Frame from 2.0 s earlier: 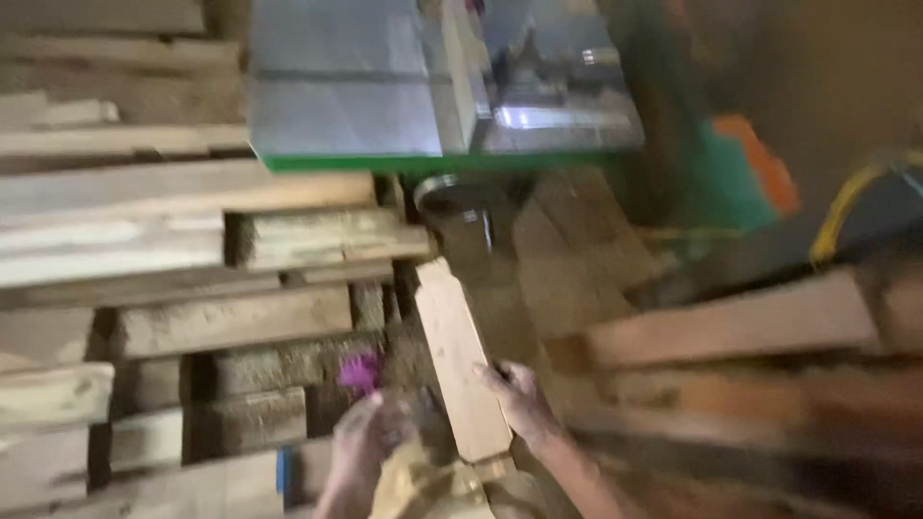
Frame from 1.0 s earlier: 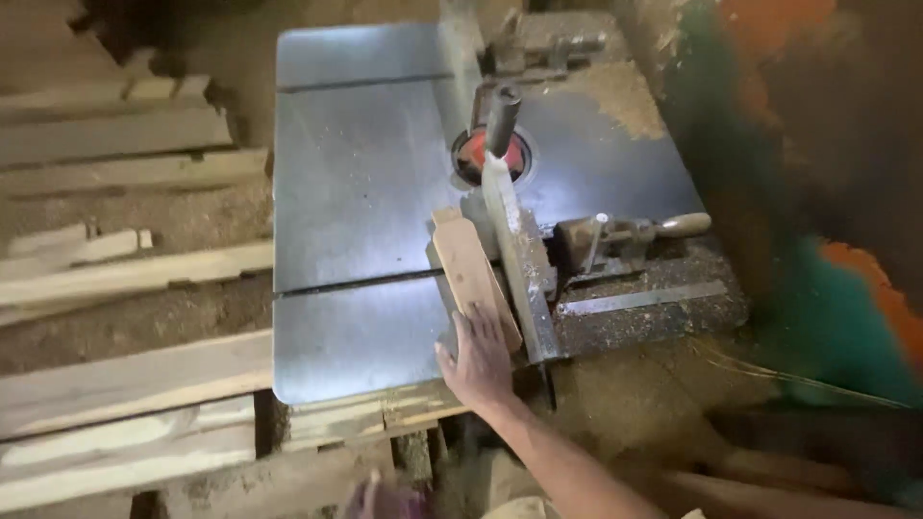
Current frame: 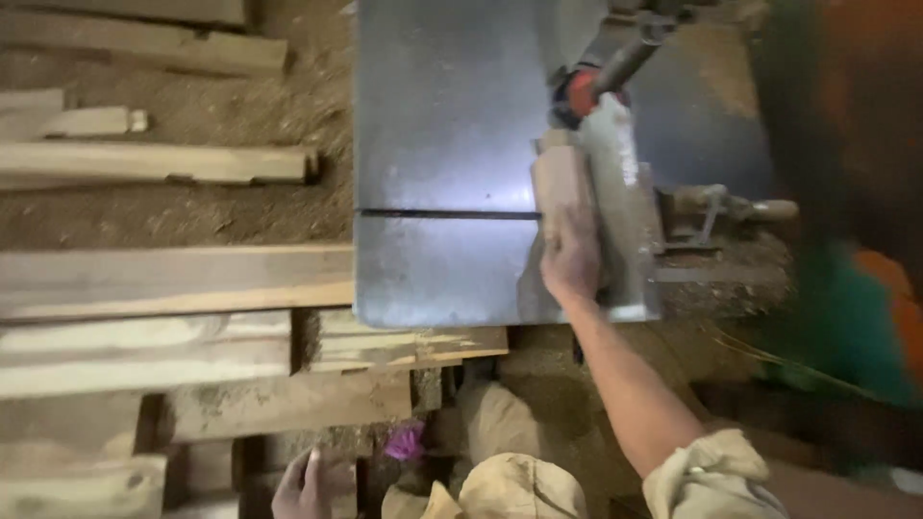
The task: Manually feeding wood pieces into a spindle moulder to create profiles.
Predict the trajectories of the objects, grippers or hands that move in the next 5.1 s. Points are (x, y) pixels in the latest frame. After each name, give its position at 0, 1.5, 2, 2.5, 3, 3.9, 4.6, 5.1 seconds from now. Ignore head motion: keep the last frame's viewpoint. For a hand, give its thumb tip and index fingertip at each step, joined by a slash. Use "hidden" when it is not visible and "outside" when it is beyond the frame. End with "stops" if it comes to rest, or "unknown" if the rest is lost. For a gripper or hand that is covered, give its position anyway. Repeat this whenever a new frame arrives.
short wooden piece with tenon ends and a white chalk squiggle: (567, 209) (541, 195) (545, 175) (546, 168) (546, 161) (546, 155) (548, 146) (551, 138)
left hand: (316, 451)/(320, 448) (549, 185)/(508, 153) (553, 169)/(511, 138) (553, 163)/(513, 130) (551, 161)/(512, 128) (550, 149)/(515, 113) (550, 143)/(516, 110) (555, 132)/(522, 96)
right hand: (555, 235)/(565, 205) (530, 232)/(554, 195) (537, 214)/(553, 185) (544, 209)/(557, 176) (545, 205)/(557, 169) (541, 187)/(557, 154) (541, 178)/(558, 149) (540, 169)/(559, 143)

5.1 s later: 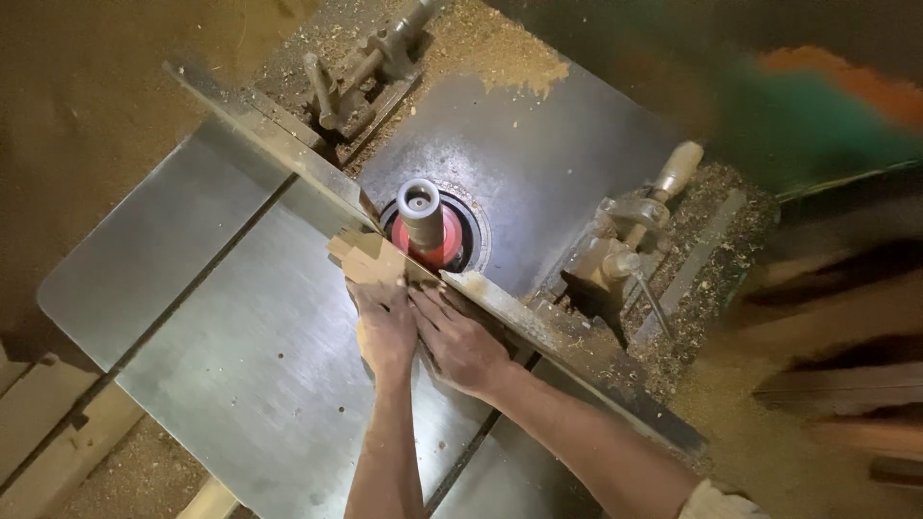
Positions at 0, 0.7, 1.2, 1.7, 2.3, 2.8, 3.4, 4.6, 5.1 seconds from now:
short wooden piece with tenon ends and a white chalk squiggle: (402, 294) (392, 283) (375, 276) (359, 259) (344, 243) (312, 224) (297, 444) outside outside
left hand: (401, 282)/(342, 273) (390, 270)/(333, 265) (372, 261)/(318, 256) (357, 244)/(304, 238) (339, 225)/(290, 220) (301, 245)/(270, 239) outside outside outside
right hand: (419, 342)/(412, 301) (415, 333)/(401, 291) (405, 321)/(385, 282) (385, 301)/(367, 260) (368, 289)/(350, 245) (329, 262)/(312, 222) (318, 510)/(304, 466) outside outside

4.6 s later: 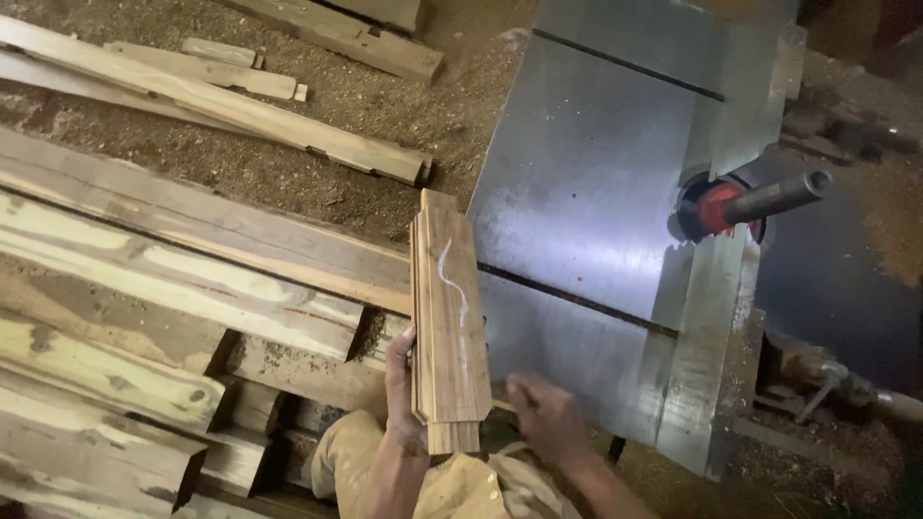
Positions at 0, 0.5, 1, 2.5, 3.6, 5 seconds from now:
short wooden piece with tenon ends and a white chalk squiggle: (447, 323) (465, 330) (533, 346) (679, 275) (694, 242) (712, 207)
left hand: (407, 328)/(454, 317) (454, 353)/(457, 324) (557, 380)/(579, 356) (692, 265)/(657, 219) (706, 232)/(671, 188) (728, 195)/(697, 158)
right hand: (511, 388)/(508, 384) (553, 378)/(578, 341) (550, 407)/(580, 368) (658, 306)/(687, 279) (676, 276)/(705, 246) (689, 243)/(716, 214)

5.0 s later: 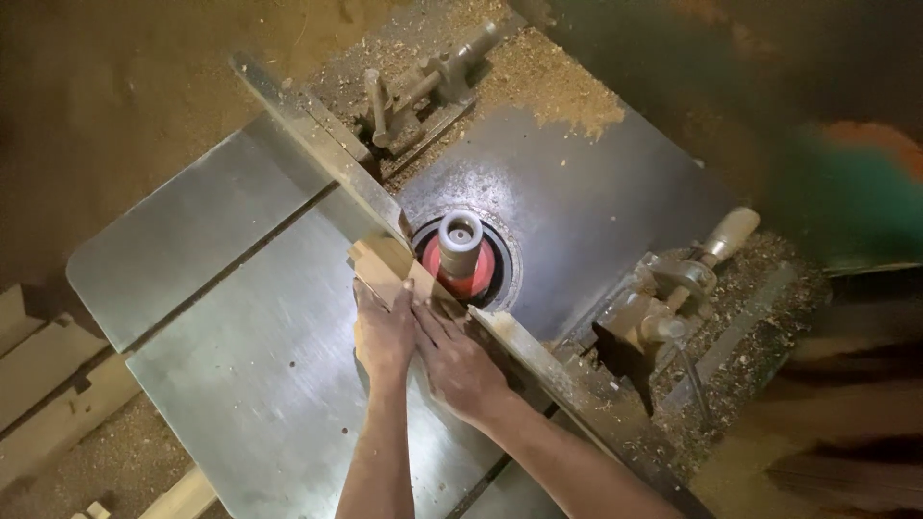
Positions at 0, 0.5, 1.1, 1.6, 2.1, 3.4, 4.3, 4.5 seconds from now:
short wooden piece with tenon ends and a white chalk squiggle: (411, 306) (403, 296) (392, 287) (385, 280) (377, 258) outside outside outside
left hand: (409, 285)/(359, 276) (399, 279)/(347, 270) (389, 268)/(341, 260) (381, 256)/(336, 249) (371, 234)/(328, 228) outside outside outside
right hand: (430, 356)/(416, 315) (417, 345)/(409, 306) (409, 337)/(397, 296) (401, 328)/(388, 284) (393, 305)/(379, 262) outside/(404, 491) (417, 511)/(409, 468) (426, 509)/(425, 468)

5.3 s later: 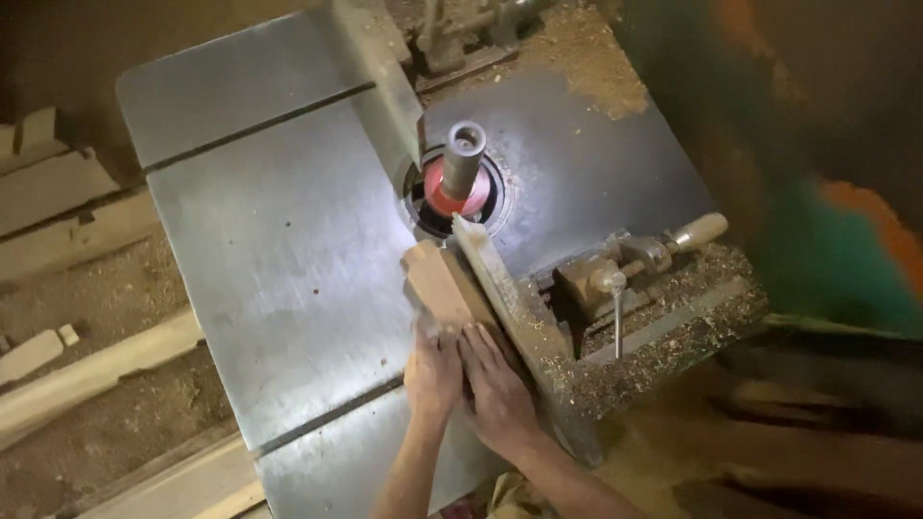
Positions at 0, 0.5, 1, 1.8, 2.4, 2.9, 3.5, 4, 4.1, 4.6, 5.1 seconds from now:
short wooden piece with tenon ends and a white chalk squiggle: (454, 317) (452, 246) (430, 184) (423, 144) (412, 112) (392, 100) (322, 304) (242, 445) (212, 483) outside outside
left hand: (451, 331)/(422, 307) (450, 247)/(420, 229) (428, 176)/(408, 169) (417, 137)/(404, 142) (408, 104)/(397, 105) (383, 88)/(370, 84) (315, 338)/(302, 337) (213, 490)/(250, 427) outside/(221, 461) outside outside
right hand: (455, 388)/(464, 335) (459, 298)/(461, 251) (434, 228)/(436, 188) (427, 186)/(427, 148) (416, 155)/(416, 117) (394, 141)/(392, 98) (335, 328)/(337, 302) (367, 388)/(367, 351) (360, 403)/(357, 365) (350, 401)/(349, 363) (348, 395)/(347, 358)

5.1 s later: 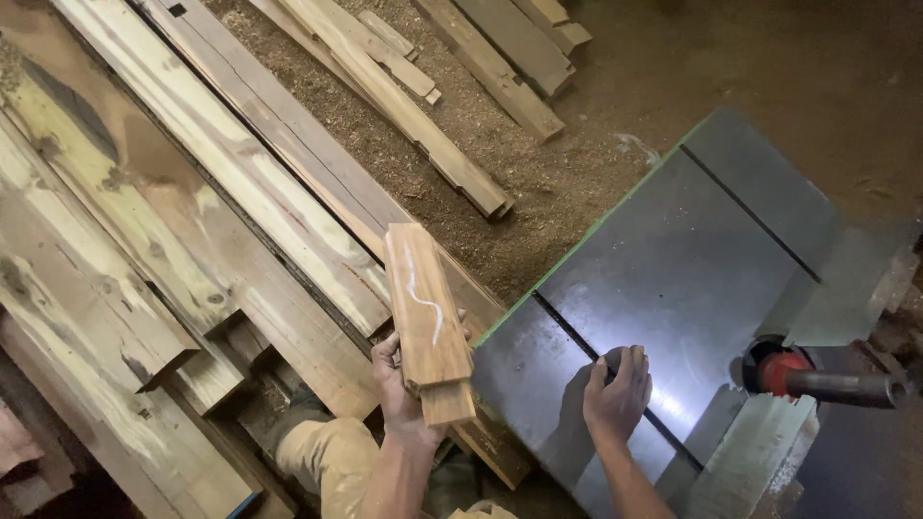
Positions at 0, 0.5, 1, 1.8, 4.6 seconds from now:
short wooden piece with tenon ends and a white chalk squiggle: (428, 317) (411, 334) (409, 338) (403, 96) hidden
left hand: (397, 332)/(437, 302) (376, 336)/(415, 320) (404, 358)/(414, 349) (414, 128)/(373, 138) unknown
right hand: (600, 362)/(627, 349) (600, 361)/(629, 346) (600, 359)/(628, 345) (585, 347)/(612, 334) unknown

